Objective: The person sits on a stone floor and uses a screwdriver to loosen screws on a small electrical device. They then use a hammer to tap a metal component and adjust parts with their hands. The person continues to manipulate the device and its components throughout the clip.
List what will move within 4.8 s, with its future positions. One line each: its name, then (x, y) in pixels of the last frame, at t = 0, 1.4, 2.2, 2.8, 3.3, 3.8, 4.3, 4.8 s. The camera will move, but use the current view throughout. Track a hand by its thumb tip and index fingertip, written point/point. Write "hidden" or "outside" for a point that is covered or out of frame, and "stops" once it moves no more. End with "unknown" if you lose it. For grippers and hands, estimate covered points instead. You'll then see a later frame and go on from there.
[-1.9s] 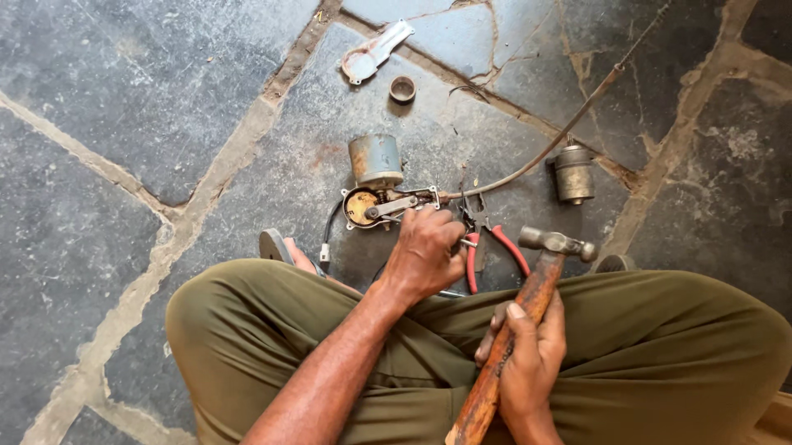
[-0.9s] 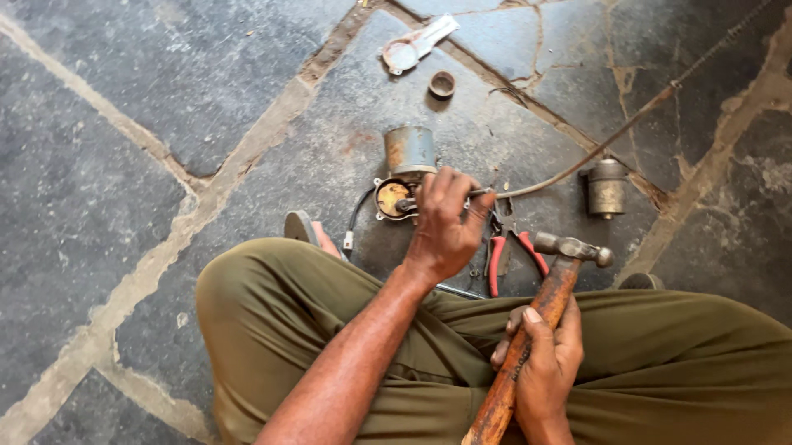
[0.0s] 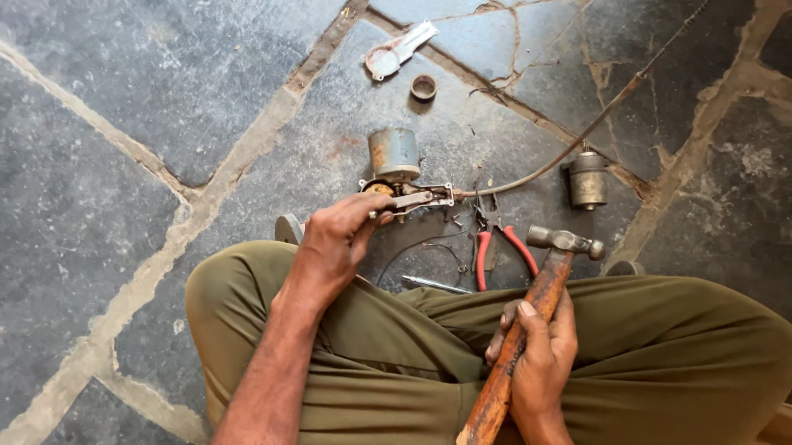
ball-peen hammer with wooden handle: (532, 319) (402, 290) (394, 295) (388, 299) (395, 301) (387, 332) (387, 294) (376, 334)
thin metal screwdriver: (375, 213) (373, 222) (364, 219) (359, 219) (358, 212) (355, 211) stops
left hand: (383, 219)/(387, 196) (359, 245)/(377, 219) (348, 244)/(372, 215) (349, 241)/(373, 218) (343, 234)/(369, 212) (341, 229)/(369, 210) (349, 242)/(363, 208) (349, 221)/(366, 206)
right hand: (528, 304)/(532, 276) (419, 321)/(405, 270) (401, 317)/(392, 278) (397, 322)/(382, 282) (396, 323)/(380, 282) (384, 343)/(369, 309) (392, 314)/(377, 272) (379, 342)/(364, 310)

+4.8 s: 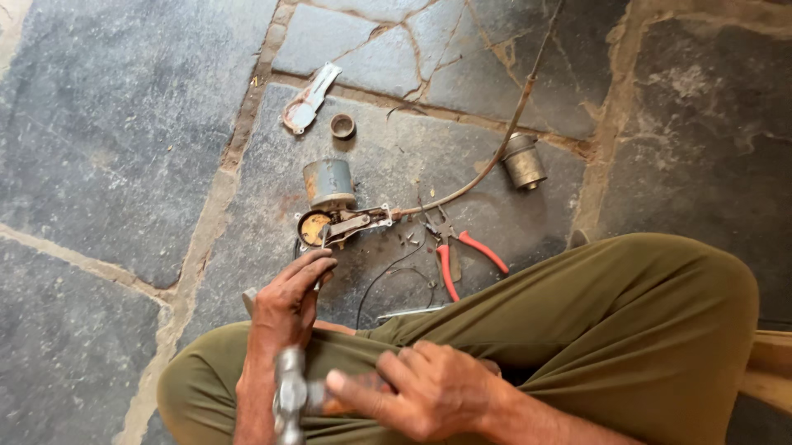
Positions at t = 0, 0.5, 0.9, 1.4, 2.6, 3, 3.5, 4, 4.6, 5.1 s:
ball-peen hammer with wooden handle: (346, 396) (436, 182) (452, 189) (496, 177) (425, 175) stops
wiper motor with open gearbox and cable: (333, 205) (333, 205) (333, 205) (337, 219) (322, 238) (328, 243) (344, 245) (334, 242) (322, 239) (331, 242)
thin metal screwdriver: (322, 260) (238, 210) hidden hidden hidden hidden hidden hidden hidden hidden
left hand: (321, 276)/(331, 257) (255, 204)/(252, 193) (323, 239)/(318, 232) (350, 239)/(344, 234) (367, 194)/(350, 205) (362, 192)/(346, 203) (377, 206)/(344, 196) (367, 187)/(339, 181) (365, 189)/(341, 187) (365, 193)/(340, 189)
right hand: (373, 392)/(341, 369) (447, 204)/(450, 154) (478, 200)/(448, 164) (485, 185)/(488, 148) (412, 280)/(409, 261) (440, 232)/(443, 219) (456, 195)/(452, 176) (465, 207)/(459, 197) (465, 199)/(458, 194) (498, 213)/(493, 208)

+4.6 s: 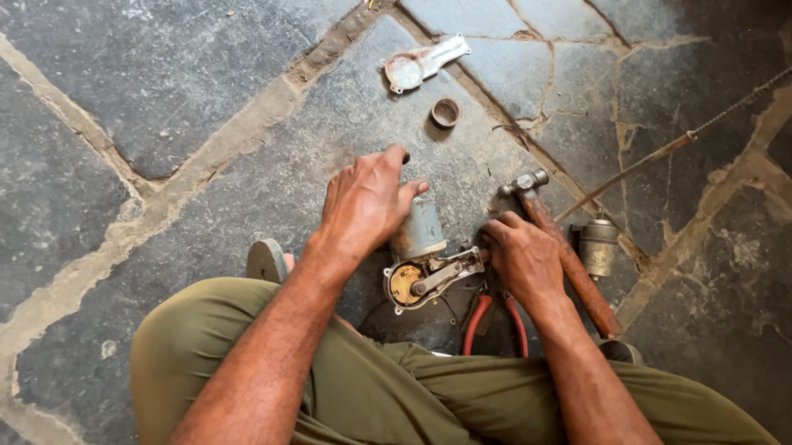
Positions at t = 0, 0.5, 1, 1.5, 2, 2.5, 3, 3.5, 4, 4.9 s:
right hand: (490, 237)/(486, 229) (518, 269)/(514, 261) (518, 211)/(522, 196) (503, 230)/(477, 205) (509, 238)/(493, 228) (431, 306)/(428, 282) (427, 301)/(420, 275) (475, 260)/(470, 239) (511, 211)/(512, 193) (427, 297)/(431, 283)

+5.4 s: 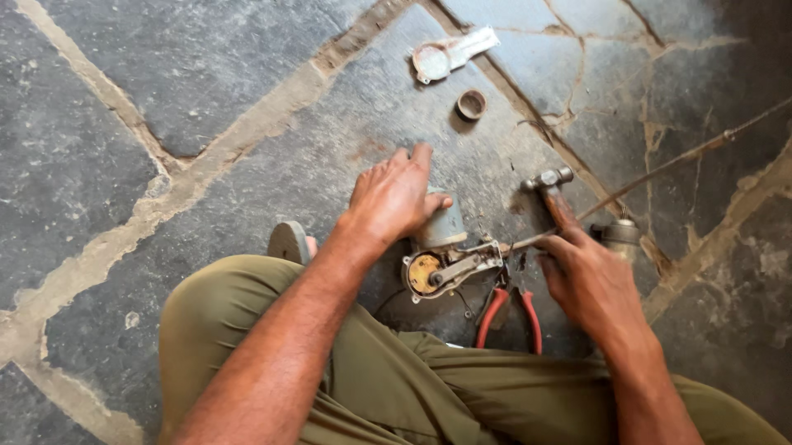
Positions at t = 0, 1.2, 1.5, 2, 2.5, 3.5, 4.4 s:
wiper motor with open gearbox and cable: (439, 244) (436, 236) (436, 236) (436, 236) (436, 236) (415, 210) (417, 209)
thin metal screwdriver: hidden hidden hidden hidden (487, 237) (458, 252) (433, 250)
left hand: (448, 199)/(417, 160) (410, 138)/(396, 126) (375, 201)/(371, 181) (408, 182)/(412, 181) (460, 207)/(461, 159) (424, 162)/(388, 134) (432, 155)/(391, 134)
right hand: (532, 255)/(530, 240) (470, 296)/(489, 296) (532, 269)/(552, 273) (495, 250)/(518, 213) (498, 261)/(490, 248) (480, 295)/(475, 260) (447, 277)/(448, 269)

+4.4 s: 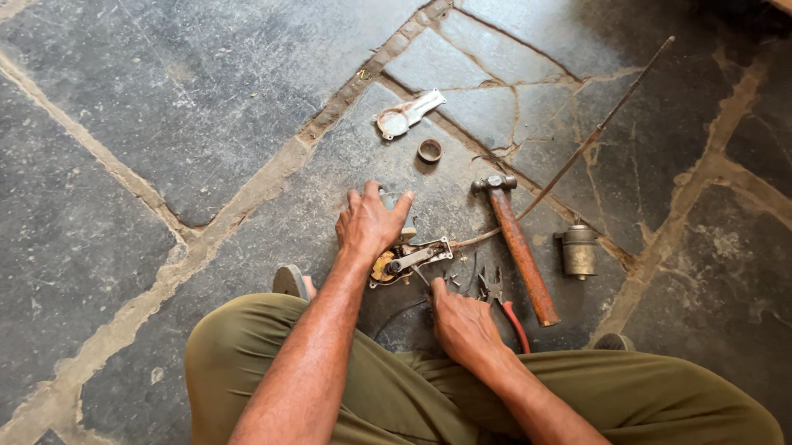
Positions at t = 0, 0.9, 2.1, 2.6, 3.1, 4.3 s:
wiper motor with open gearbox and cable: (398, 241) (397, 236) (397, 235) (396, 233) (396, 232) (380, 228)
thin metal screwdriver: (427, 282) (428, 270) (434, 260) (429, 261) (427, 254) (454, 262)
flat metal connecting link: (410, 258) (410, 258) (410, 258) (410, 258) (419, 262) (465, 207)
left hand: (410, 196)/(374, 185) (379, 263)/(370, 257) (368, 258)/(368, 249) (377, 259)/(371, 254) (375, 262)/(372, 253) (436, 208)/(430, 214)
right hand: (444, 305)/(444, 298) (431, 284)/(442, 291) (437, 265)/(447, 274) (429, 258)/(428, 284) (423, 247)/(427, 274) (450, 269)/(468, 284)

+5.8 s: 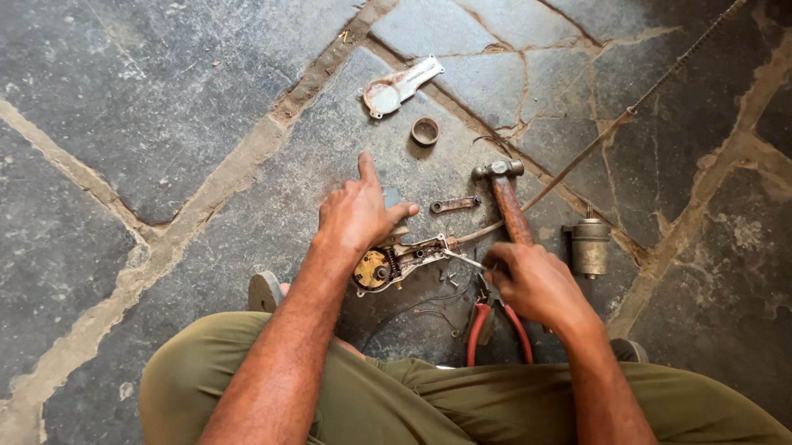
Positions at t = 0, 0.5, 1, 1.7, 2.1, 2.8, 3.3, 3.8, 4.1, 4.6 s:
wiper motor with open gearbox and cable: (391, 240) (390, 238) (392, 238) (395, 242) (399, 241) (392, 243) (388, 239) (376, 225) (376, 222) (364, 218)
thin metal screwdriver: (473, 262) (472, 273) (454, 247) (446, 254) (444, 255) (413, 260) (442, 245) (471, 232) (459, 252) (428, 260)
left hand: (417, 209)/(357, 152) (418, 204)/(350, 148) (421, 200)/(353, 153) (422, 196)/(368, 177) (425, 198)/(368, 174) (418, 201)/(372, 179) (409, 187)/(360, 173) (414, 180)/(330, 159) (409, 195)/(322, 171) (387, 191)/(314, 176)
right hand: (489, 269)/(487, 259) (490, 288)/(490, 275) (470, 256)/(467, 241) (474, 265)/(466, 257) (469, 268)/(462, 259) (440, 252)/(448, 266) (423, 287)/(425, 281) (479, 240)/(482, 223) (473, 236)/(474, 218) (436, 260)/(483, 226)

